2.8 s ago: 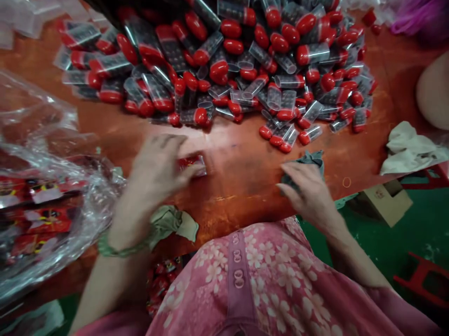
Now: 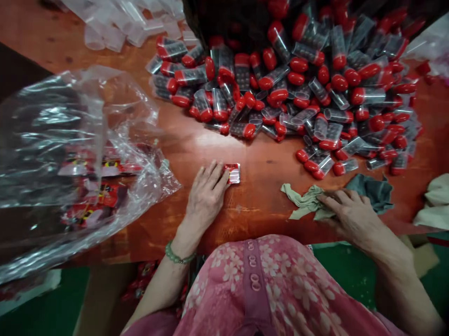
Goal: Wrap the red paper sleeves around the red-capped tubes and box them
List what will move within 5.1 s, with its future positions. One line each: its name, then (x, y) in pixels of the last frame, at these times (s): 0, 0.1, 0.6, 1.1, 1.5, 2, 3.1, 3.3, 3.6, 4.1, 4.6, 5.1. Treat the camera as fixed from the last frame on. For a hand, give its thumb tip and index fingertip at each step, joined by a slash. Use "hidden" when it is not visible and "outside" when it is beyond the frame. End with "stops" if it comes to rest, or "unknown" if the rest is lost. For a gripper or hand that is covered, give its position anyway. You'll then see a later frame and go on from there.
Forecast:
light green rag: (309, 202) (307, 202) (302, 208) stops
red-capped clear tube: (320, 168) (320, 168) (308, 155) (299, 155) (286, 152) (266, 180) (265, 207) (262, 207) (253, 209) (251, 210) (252, 207) (247, 217)
red printed paper sleeve: hidden hidden hidden (227, 174) (227, 175) (229, 190) (234, 218) (232, 217) (232, 219) (235, 219) (239, 219) (239, 225)
left hand: (226, 184)/(232, 173) (225, 185)/(232, 174) (223, 179)/(230, 172) (221, 177)/(224, 178) (221, 178)/(225, 177) (225, 193)/(224, 193) (244, 218)/(244, 216) (244, 218)/(245, 217) (244, 229)/(245, 213) (247, 220)/(246, 223) (252, 218)/(250, 225) (246, 216)/(254, 223)
right hand: (321, 209)/(318, 195) (317, 202)/(315, 191) (314, 156)/(308, 151) (295, 161)/(289, 154) (278, 160)/(274, 158) (261, 190)/(253, 182) (255, 219)/(245, 218) (252, 220)/(243, 218) (247, 219)/(239, 214) (246, 207)/(243, 206) (251, 207)/(249, 201) (246, 204)/(248, 199)

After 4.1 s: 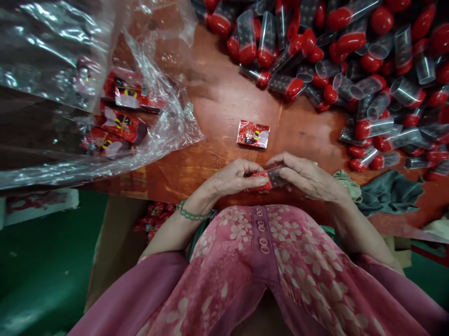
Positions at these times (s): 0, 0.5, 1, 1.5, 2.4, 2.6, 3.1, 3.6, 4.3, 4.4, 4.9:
red-capped clear tube: (274, 177) (274, 175) (266, 183) (264, 180) hidden hidden hidden hidden hidden hidden hidden
red-capped clear tube: hidden hidden hidden hidden hidden hidden hidden (288, 85) (310, 124) (314, 123) (290, 149)
red printed paper sleeve: hidden hidden hidden hidden hidden hidden (256, 132) (253, 131) (260, 133) (261, 135) (268, 150)
left hand: (274, 184)/(267, 188) (281, 183)/(270, 191) (276, 179)/(274, 190) (276, 174)/(274, 183) (166, 199)/(159, 185) (242, 161)/(248, 139) (251, 143)/(257, 141) (253, 136)/(257, 138) (258, 138)/(256, 139) (259, 139)/(256, 141) (264, 152)/(261, 153)
right hand: (277, 170)/(268, 171) (277, 173)/(274, 168) (273, 169)/(273, 166) (268, 182)/(262, 159) (269, 150)/(257, 143) (268, 148)/(256, 143) (293, 111)/(286, 101) (294, 95)/(290, 86) (298, 128)/(304, 122) (298, 129)/(305, 120) (287, 158)/(274, 142)

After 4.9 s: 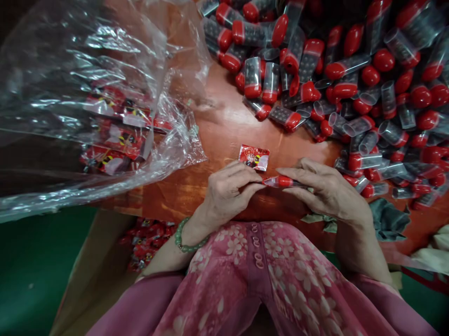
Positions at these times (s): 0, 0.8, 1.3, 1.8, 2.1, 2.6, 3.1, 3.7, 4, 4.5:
red-capped clear tube: (290, 183) (281, 186) (272, 179) (272, 176) (268, 175) (268, 175) (260, 178) (221, 201) (151, 243) hidden
red printed paper sleeve: (269, 182) (250, 186) (252, 163) (250, 155) (246, 153) (246, 156) (251, 169) (218, 199) (149, 241) hidden
left hand: (266, 183)/(262, 184) (267, 197)/(267, 180) (265, 180)/(269, 173) (265, 170)/(262, 165) (259, 169)/(259, 167) (261, 171)/(259, 177) (266, 182)/(267, 182) (235, 214)/(238, 212) (173, 245)/(174, 241) (223, 198)/(223, 183)
right hand: (287, 191)/(275, 174) (272, 197)/(271, 193) (273, 168)/(269, 183) (267, 183)/(266, 166) (262, 185)/(262, 165) (254, 187)/(261, 164) (260, 196)/(262, 176) (231, 221)/(235, 213) (240, 208)/(246, 199) (263, 172)/(254, 167)

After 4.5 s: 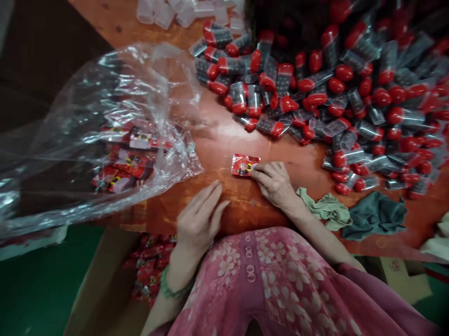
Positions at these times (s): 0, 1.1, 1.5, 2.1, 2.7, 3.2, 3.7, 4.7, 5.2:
red-capped clear tube: hidden (334, 158) (283, 176) (268, 190) (270, 193) (273, 195) (266, 195) (254, 174) (250, 170)
red printed paper sleeve: hidden (249, 168) (257, 179) (249, 192) (245, 194) (244, 194) (243, 195) (230, 163) (226, 156)
left hand: (220, 204)/(219, 189) (251, 169)/(250, 172) (258, 184)/(253, 181) (260, 194)/(259, 193) (258, 196)/(258, 197) (257, 199)/(259, 200) (259, 201)/(256, 204) (241, 174)/(240, 173) (238, 162)/(240, 167)
right hand: (256, 177)/(247, 174) (335, 163)/(336, 147) (286, 182)/(283, 170) (273, 195)/(261, 188) (268, 197)/(254, 192) (272, 200)/(255, 189) (266, 196)/(254, 195) (252, 179)/(246, 165) (243, 178)/(248, 161)

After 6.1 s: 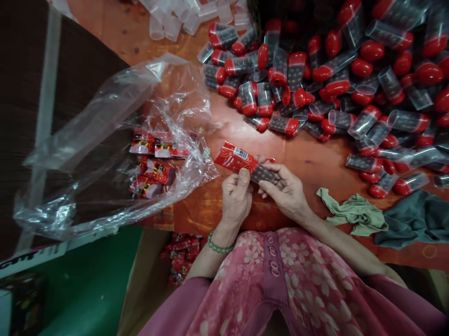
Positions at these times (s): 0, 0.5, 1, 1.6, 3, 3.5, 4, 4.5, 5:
red-capped clear tube: (262, 174) (259, 175) (261, 174) (263, 176) (168, 249) hidden hidden hidden hidden
red printed paper sleeve: (236, 159) (236, 157) (236, 159) (244, 162) (170, 248) hidden hidden hidden hidden
left hand: (250, 167)/(261, 169) (250, 167)/(258, 162) (257, 168)/(257, 163) (268, 172)/(267, 166) (187, 245)/(198, 236) (242, 202)/(241, 185) (255, 181)/(268, 170) (260, 175)/(267, 173) (267, 169)/(265, 174)
right hand: (259, 183)/(259, 169) (256, 186)/(258, 175) (259, 184)/(259, 172) (261, 187)/(263, 174) (258, 220)/(256, 205) (270, 181)/(263, 172) (275, 179)/(261, 175) (302, 173)/(291, 166) (356, 164)/(350, 159)

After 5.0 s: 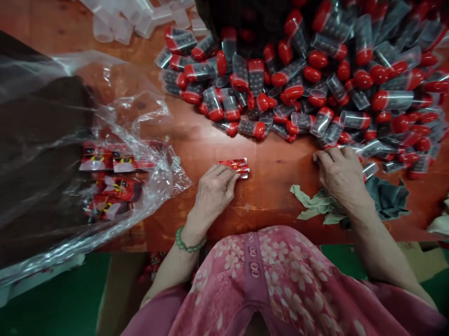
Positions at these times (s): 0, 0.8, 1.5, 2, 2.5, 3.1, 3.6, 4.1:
red-capped clear tube: hidden (267, 175) (260, 180) (260, 185) (252, 177) (262, 184) stops
red printed paper sleeve: (236, 169) (226, 184) (261, 198) (262, 208) (255, 197) (266, 209) (254, 199) (236, 195)
left hand: (239, 174)/(239, 178) (239, 188)/(232, 187) (254, 202)/(260, 199) (257, 207)/(261, 208) (248, 201)/(251, 202) (257, 209)/(263, 211) (249, 201)/(248, 201) (233, 200)/(229, 200)
right hand: (320, 161)/(315, 157) (274, 181)/(278, 169) (265, 182)/(265, 173) (263, 189)/(257, 168) (256, 178)/(253, 164) (256, 184)/(259, 188) (254, 187)/(253, 187) (259, 191)/(249, 177)

